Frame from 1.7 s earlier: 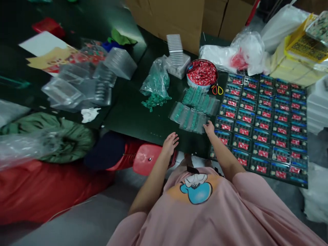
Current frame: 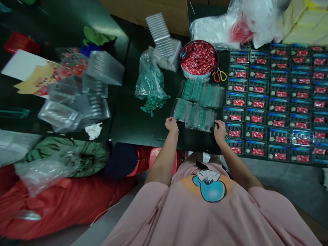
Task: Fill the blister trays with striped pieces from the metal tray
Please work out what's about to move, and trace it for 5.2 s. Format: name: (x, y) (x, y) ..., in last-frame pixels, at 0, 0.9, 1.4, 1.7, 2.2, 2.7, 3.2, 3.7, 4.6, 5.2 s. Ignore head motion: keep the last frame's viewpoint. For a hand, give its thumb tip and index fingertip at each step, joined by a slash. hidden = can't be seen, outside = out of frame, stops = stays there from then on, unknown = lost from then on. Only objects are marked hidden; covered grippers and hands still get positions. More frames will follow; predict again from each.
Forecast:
blister pack with blue tool and red packet: (235, 146) (235, 146) (235, 146) (235, 146) (235, 146) (235, 146) (229, 145) (225, 146) stops
clear blister tray with green pieces: (207, 120) (200, 136) (230, 149) (230, 145) (224, 156) (226, 144) (225, 145) (221, 145) stops
left hand: (174, 119)/(173, 118) (189, 130)/(189, 128) (218, 151)/(222, 146) (228, 146)/(227, 139) (228, 151)/(226, 146) (221, 144)/(219, 137) (218, 144)/(217, 137) (217, 147)/(216, 137) (191, 125)/(190, 120) (179, 118)/(181, 118)
right hand: (217, 125)/(214, 122) (212, 138)/(214, 128) (240, 161)/(242, 152) (242, 156)/(243, 145) (233, 158)/(230, 152) (240, 149)/(240, 143) (237, 147)/(237, 140) (228, 154)/(231, 143) (229, 154)/(231, 144) (227, 145)/(225, 140)

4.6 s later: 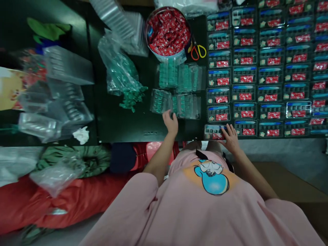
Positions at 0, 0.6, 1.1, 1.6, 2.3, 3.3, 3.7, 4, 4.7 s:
blister pack with blue tool and red packet: (218, 113) (218, 113) (218, 113) (218, 113) (216, 114) (217, 114) (215, 136) (214, 134) (215, 126)
clear blister tray with green pieces: (175, 105) (171, 105) (193, 120) (213, 126) (216, 113) (217, 113) (215, 135) (214, 133) (215, 124)
left hand: (176, 115)/(174, 111) (162, 110)/(164, 110) (184, 114)/(185, 116) (205, 120)/(208, 118) (206, 113)/(206, 109) (211, 109)/(206, 104) (207, 131)/(205, 127) (206, 131)/(204, 126) (199, 126)/(196, 120)
right hand: (219, 139)/(221, 129) (215, 131)/(213, 126) (213, 128)/(208, 119) (218, 136)/(214, 127) (224, 115)/(228, 107) (224, 113)/(229, 104) (225, 136)/(228, 130) (223, 135)/(226, 128) (224, 122)/(227, 117)

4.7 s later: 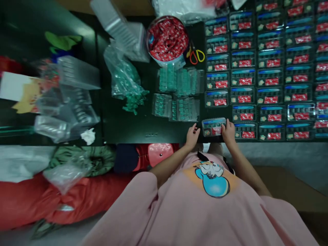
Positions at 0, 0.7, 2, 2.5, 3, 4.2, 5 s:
blister pack with blue tool and red packet: (216, 99) (216, 99) (216, 99) (214, 99) (213, 101) (213, 123) (212, 126)
clear blister tray with green pieces: (162, 105) hidden (215, 101) (214, 99) (213, 100) (213, 121) (212, 125)
right hand: (222, 125)/(225, 119) (218, 126)/(217, 121) (224, 103)/(228, 94) (222, 100)/(224, 93) (220, 99)/(222, 96) (224, 117)/(224, 112) (226, 115)/(228, 110)

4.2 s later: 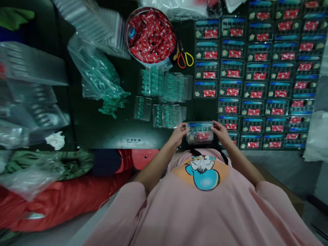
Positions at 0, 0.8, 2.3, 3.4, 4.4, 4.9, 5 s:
blister pack with blue tool and red packet: (206, 90) (206, 90) (206, 90) (203, 93) (203, 111) (200, 136) (199, 136)
clear blister tray with green pieces: (175, 116) (175, 116) (203, 98) (202, 92) (203, 110) (200, 135) (199, 135)
left hand: (190, 129)/(188, 125) (163, 125)/(160, 120) (193, 97)/(191, 90) (195, 93)/(191, 84) (192, 109)/(187, 99) (190, 136)/(188, 128) (190, 136)/(188, 127)
right hand: (211, 127)/(211, 121) (213, 126)/(215, 120) (218, 96)/(212, 94) (210, 93)/(211, 86) (214, 110)/(217, 101) (209, 135)/(211, 127) (209, 135)/(211, 127)

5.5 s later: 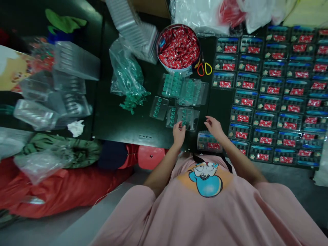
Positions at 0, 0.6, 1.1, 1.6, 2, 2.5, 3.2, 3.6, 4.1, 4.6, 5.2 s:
blister pack with blue tool and red packet: (223, 81) (223, 81) (223, 81) (223, 81) (221, 80) (221, 80) (213, 138) (211, 140) stops
clear blister tray with green pieces: (186, 118) (184, 114) (205, 100) (220, 83) (219, 81) (220, 80) (212, 137) (211, 138) (208, 139) stops
left hand: (184, 126)/(183, 122) (177, 118)/(172, 115) (199, 94)/(201, 92) (211, 79)/(209, 76) (210, 80)/(211, 76) unknown
right hand: (205, 123)/(205, 118) (191, 119)/(188, 115) (210, 111)/(211, 103) (231, 84)/(231, 80) (228, 84)/(229, 78) (229, 84)/(229, 78) (224, 136)/(225, 129) (221, 138)/(222, 131) (216, 125)/(216, 119) (198, 115)/(198, 115) (199, 121)/(192, 118)

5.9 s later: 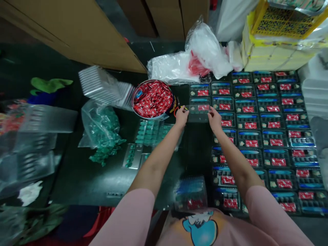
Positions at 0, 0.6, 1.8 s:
blister pack with blue tool and red packet: (200, 106) (200, 106) (192, 198)
clear blister tray with green pieces: (199, 113) (199, 105) (193, 194)
left hand: (188, 111)/(186, 106) (191, 104)/(192, 101) (181, 198)/(178, 184)
right hand: (209, 114)/(209, 107) (208, 107)/(207, 101) (209, 197)/(208, 182)

